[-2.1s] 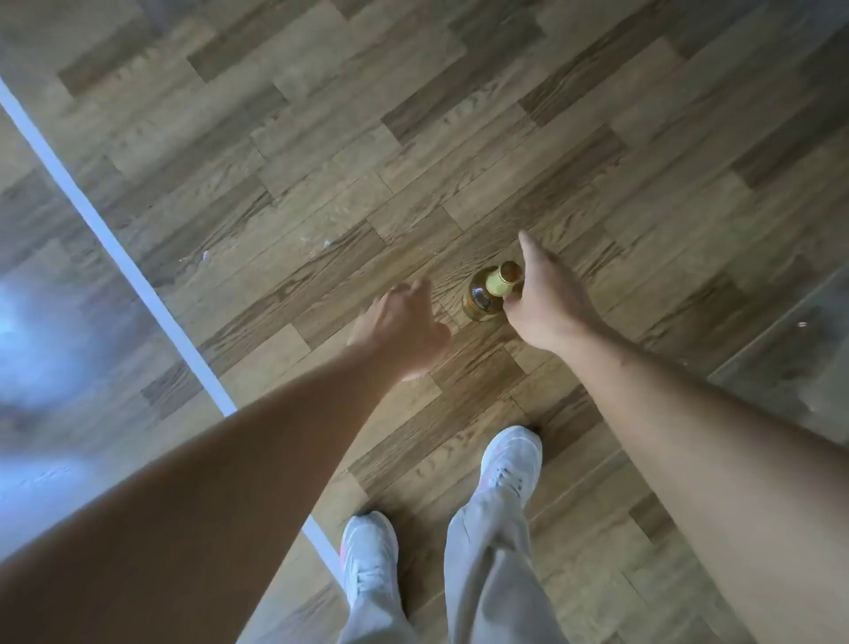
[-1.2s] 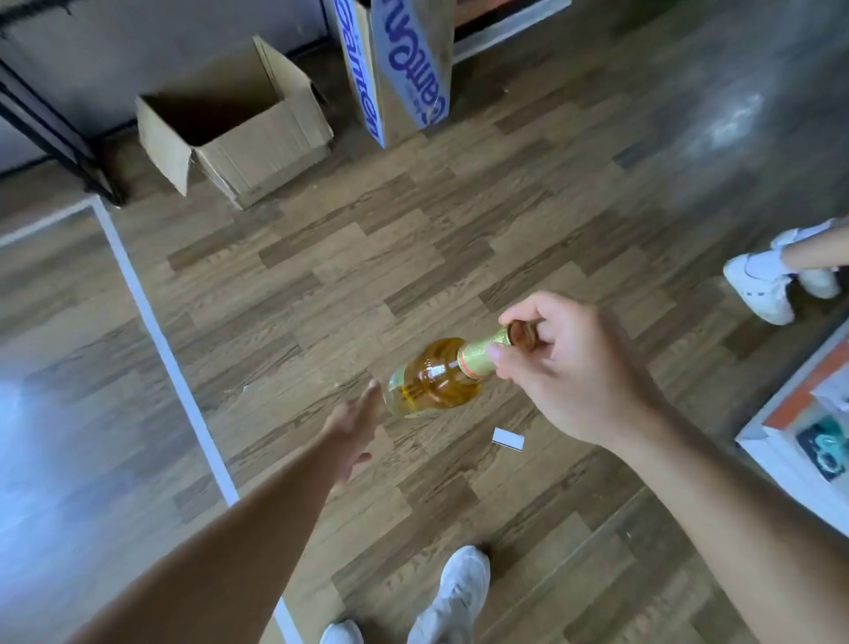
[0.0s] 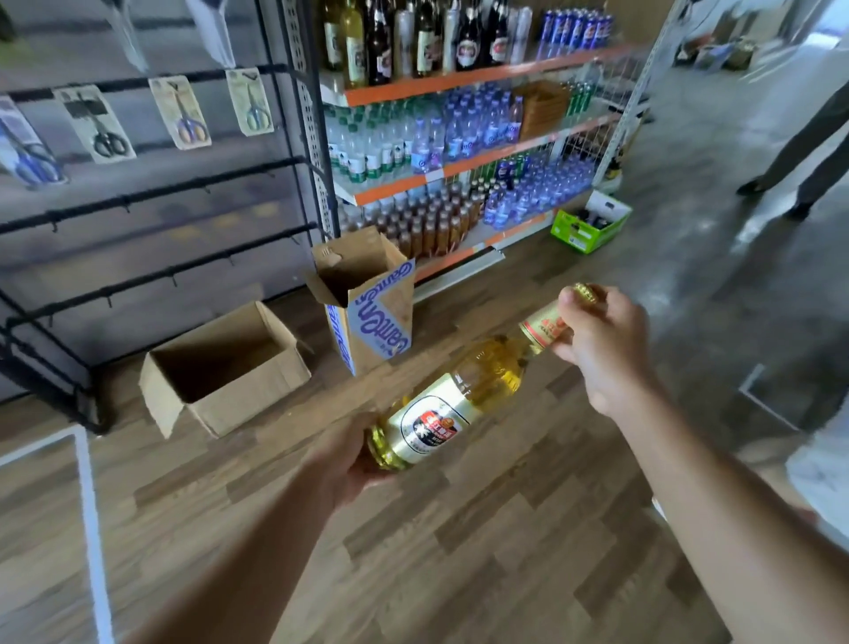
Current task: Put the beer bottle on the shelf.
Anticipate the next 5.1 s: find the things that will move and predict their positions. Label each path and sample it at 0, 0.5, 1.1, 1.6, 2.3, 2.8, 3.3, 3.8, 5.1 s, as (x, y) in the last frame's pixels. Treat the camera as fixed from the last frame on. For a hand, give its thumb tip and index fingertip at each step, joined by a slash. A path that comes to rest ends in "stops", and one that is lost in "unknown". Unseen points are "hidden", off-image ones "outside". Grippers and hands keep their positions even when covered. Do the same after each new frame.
golden beer bottle: (467, 388) (546, 220) (506, 114) (498, 74) (454, 38) (429, 25) (421, 21) (411, 17) outside
left hand: (380, 416)/(399, 427) (468, 264)/(475, 266) (451, 153)/(459, 161) (453, 107)/(462, 110) (422, 78)/(431, 84) (411, 74)/(417, 75) (409, 70)/(414, 76) (401, 65)/(408, 70) (406, 28)/(411, 32)
right hand: (562, 288)/(568, 294) (622, 134)/(617, 144) (565, 44)/(556, 55) (539, 13)/(532, 27) outside outside outside outside outside

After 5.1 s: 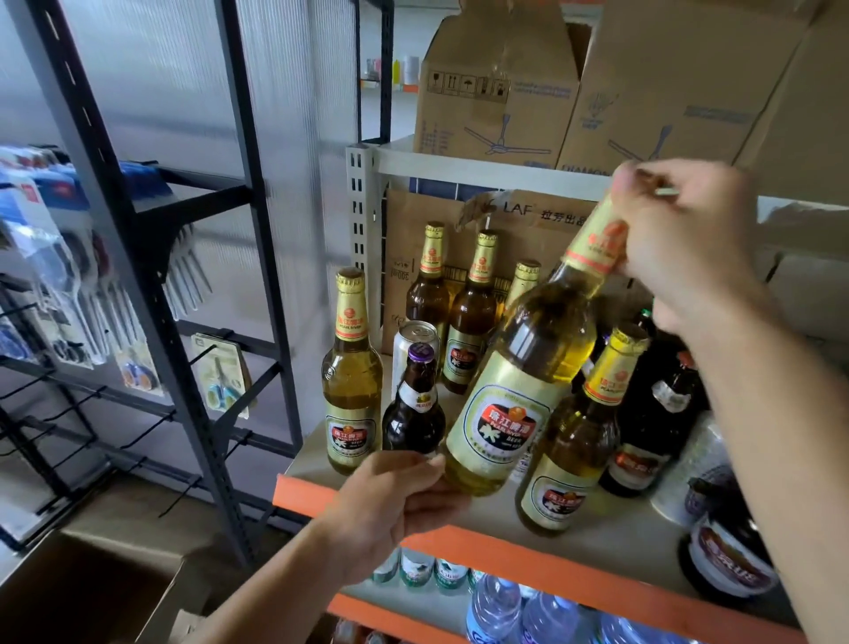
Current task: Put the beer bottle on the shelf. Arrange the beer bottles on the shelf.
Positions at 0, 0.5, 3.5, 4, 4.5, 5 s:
golden beer bottle: (533, 356) (460, 225) (394, 313) (394, 313) (397, 325) (397, 325)
white beer can: (409, 356) (409, 356) (409, 356) (409, 356) (409, 356) (428, 361)
left hand: (443, 461)/(463, 473) (324, 329)/(336, 343) unknown
right hand: (612, 159)/(598, 184) outside/(633, 53) (393, 237)/(400, 232) (392, 239)/(404, 236) (419, 300)/(432, 312) (415, 345)/(430, 341)

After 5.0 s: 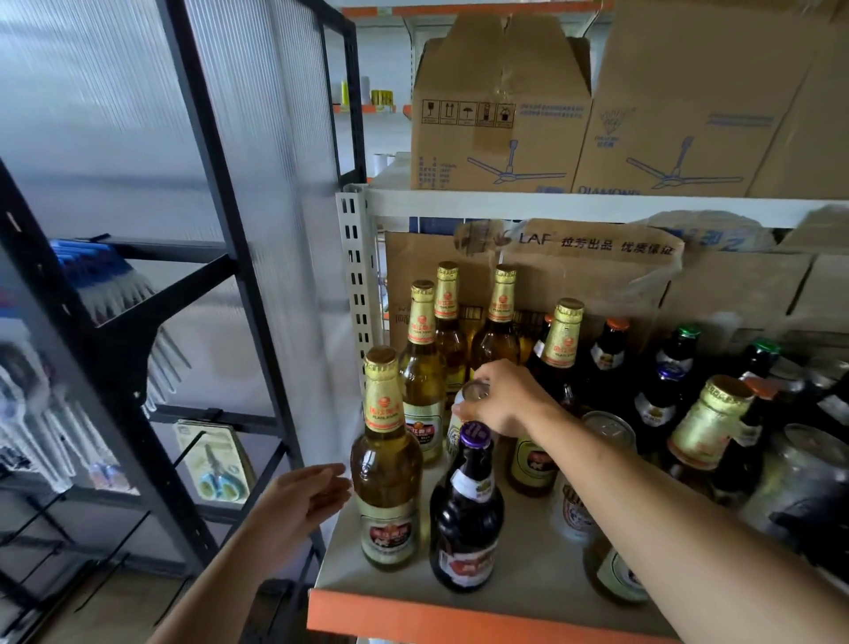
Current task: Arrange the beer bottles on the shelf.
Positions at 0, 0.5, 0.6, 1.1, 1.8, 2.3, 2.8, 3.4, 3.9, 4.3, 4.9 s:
white beer can: (464, 425) (506, 440) (512, 451) (558, 528) (571, 521) stops
golden beer bottle: (386, 471) (386, 471) (386, 471) (386, 471) (386, 471) (388, 470) (389, 420) (416, 432) (429, 429) stops
left hand: (327, 475)/(345, 474) (320, 531)/(335, 542) (323, 548)/(338, 562) (380, 578)/(398, 591) (345, 554)/(356, 553) (350, 560)/(356, 552) (329, 493)/(351, 504) (375, 513)/(390, 516) (390, 508)/(407, 503) (392, 513)/(413, 502) (369, 484)/(380, 476)
right hand: (447, 409)/(465, 402) (479, 420)/(490, 423) (484, 424)/(506, 433) (533, 495)/(571, 482) (500, 381)/(493, 378) (348, 380)/(363, 348) (398, 292)/(410, 296) (415, 315)/(423, 318) (414, 322)/(426, 319) (410, 333)/(429, 309) (469, 288)/(461, 314)

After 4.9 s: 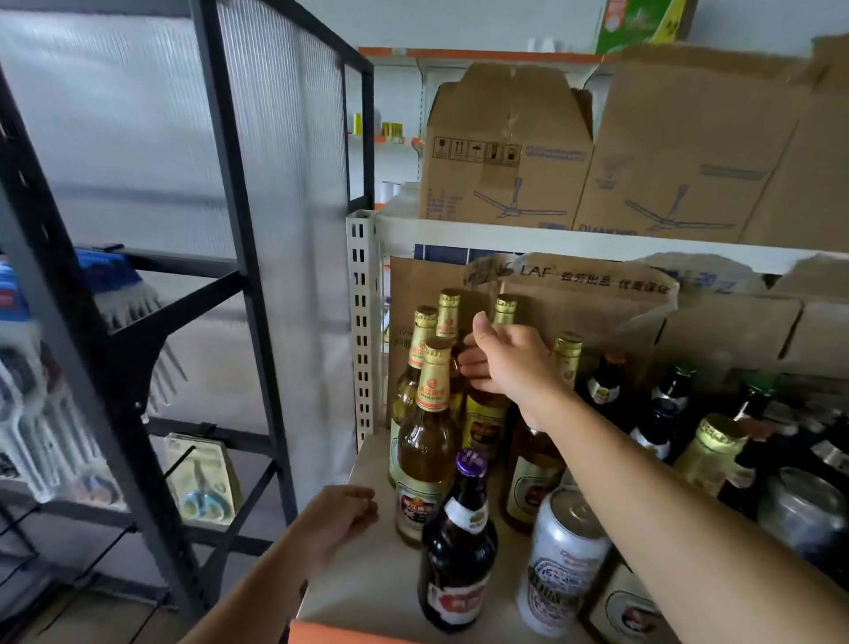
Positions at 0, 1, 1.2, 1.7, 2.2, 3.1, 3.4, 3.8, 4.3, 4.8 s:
golden beer bottle: (407, 398) (412, 398) (457, 390) (453, 353) (426, 390) (450, 391) stops
dark beer bottle with purple cap: (459, 547) (459, 547) (459, 547) (459, 547) (459, 547) (459, 547) (459, 547) (459, 547) (460, 547) (416, 547)
left hand: (360, 510)/(372, 501) (376, 482)/(391, 470) (391, 480)/(400, 480) (402, 488)/(419, 482) (399, 500)/(423, 489) (366, 511)/(382, 506) (367, 543)/(387, 538) (401, 588)/(413, 573) (405, 599)/(414, 590) (377, 598)/(390, 597)
right hand: (472, 315)/(462, 340) (434, 322)/(439, 309) (452, 325)/(455, 310) (445, 323)/(448, 307) (445, 331)/(438, 308) (513, 374)/(503, 358) (510, 409)/(498, 393) (486, 469)/(476, 447) (457, 484)/(464, 476) (421, 481)/(432, 484)

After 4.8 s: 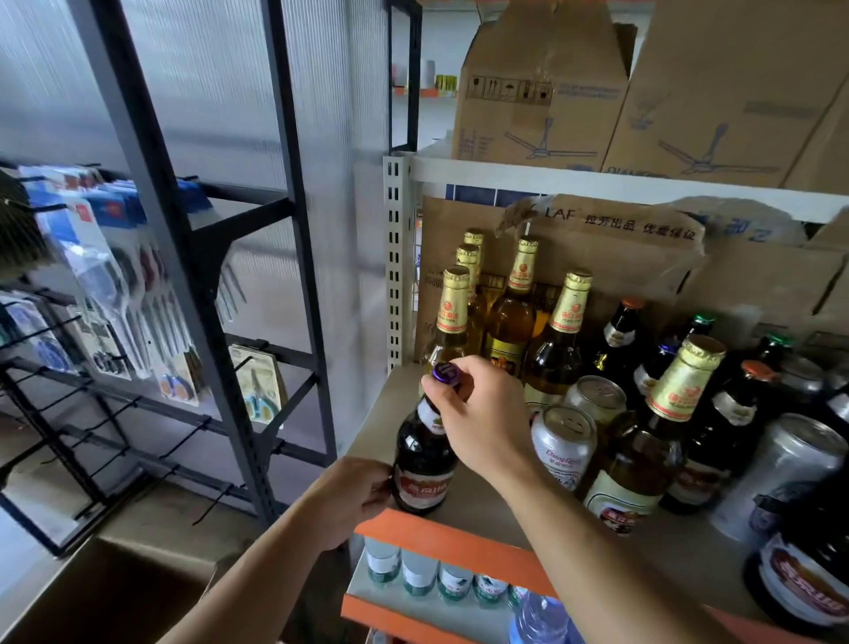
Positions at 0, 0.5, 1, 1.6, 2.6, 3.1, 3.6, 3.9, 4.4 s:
dark beer bottle with purple cap: (426, 446) (399, 436) stops
golden beer bottle: (553, 356) (553, 356) (553, 356) (555, 366) (546, 365) (528, 356) (509, 352) (512, 343) (518, 333)
left hand: (389, 478)/(400, 481) (360, 474)/(379, 468) (378, 512)/(399, 513) (492, 470)/(506, 474) (511, 447)/(525, 444) (502, 455)/(513, 441) (501, 460)/(505, 437) (503, 468)/(502, 446) (485, 514)/(504, 508)
right hand: (427, 375)/(437, 380) (385, 359)/(400, 364) (485, 331)/(482, 335) (585, 274)/(578, 261) (546, 272)/(564, 269) (541, 260)/(555, 252) (506, 260)/(530, 253) (518, 256)/(532, 261) (660, 362)/(657, 347)

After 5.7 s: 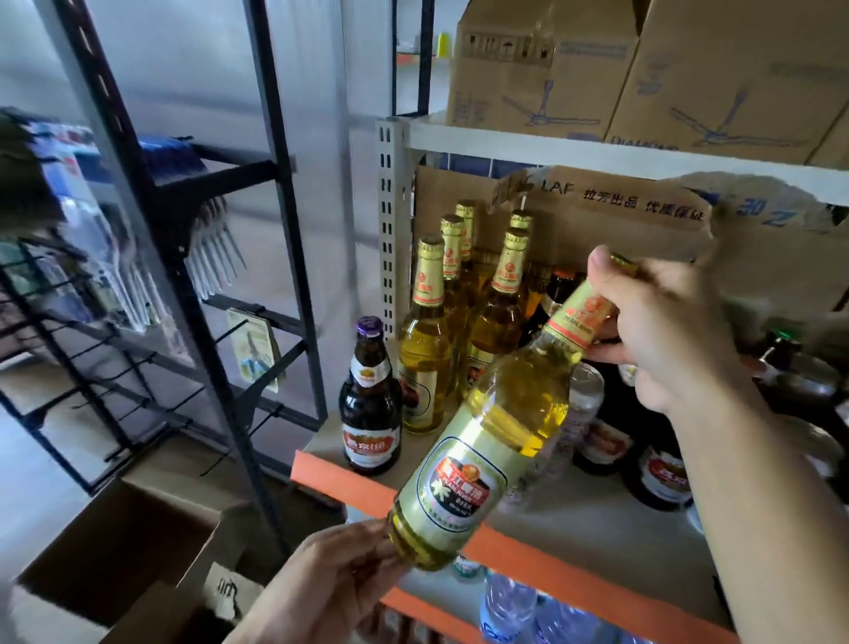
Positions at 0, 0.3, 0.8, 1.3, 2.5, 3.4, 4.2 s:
golden beer bottle: (511, 414) (478, 405) (488, 391) (497, 379) (483, 359) (495, 359) (495, 359)
left hand: (394, 549)/(417, 545) (371, 548)/(396, 535) (396, 513)/(413, 501) (442, 490)/(460, 463) (468, 472)/(474, 451) (591, 559)/(605, 551) (642, 540)/(639, 520)
right hand: (587, 244)/(584, 278) (541, 234)/(540, 271) (542, 235)/(540, 262) (519, 243)/(515, 250) (497, 272)/(503, 263) (779, 435)/(771, 421) (795, 459)/(784, 447)

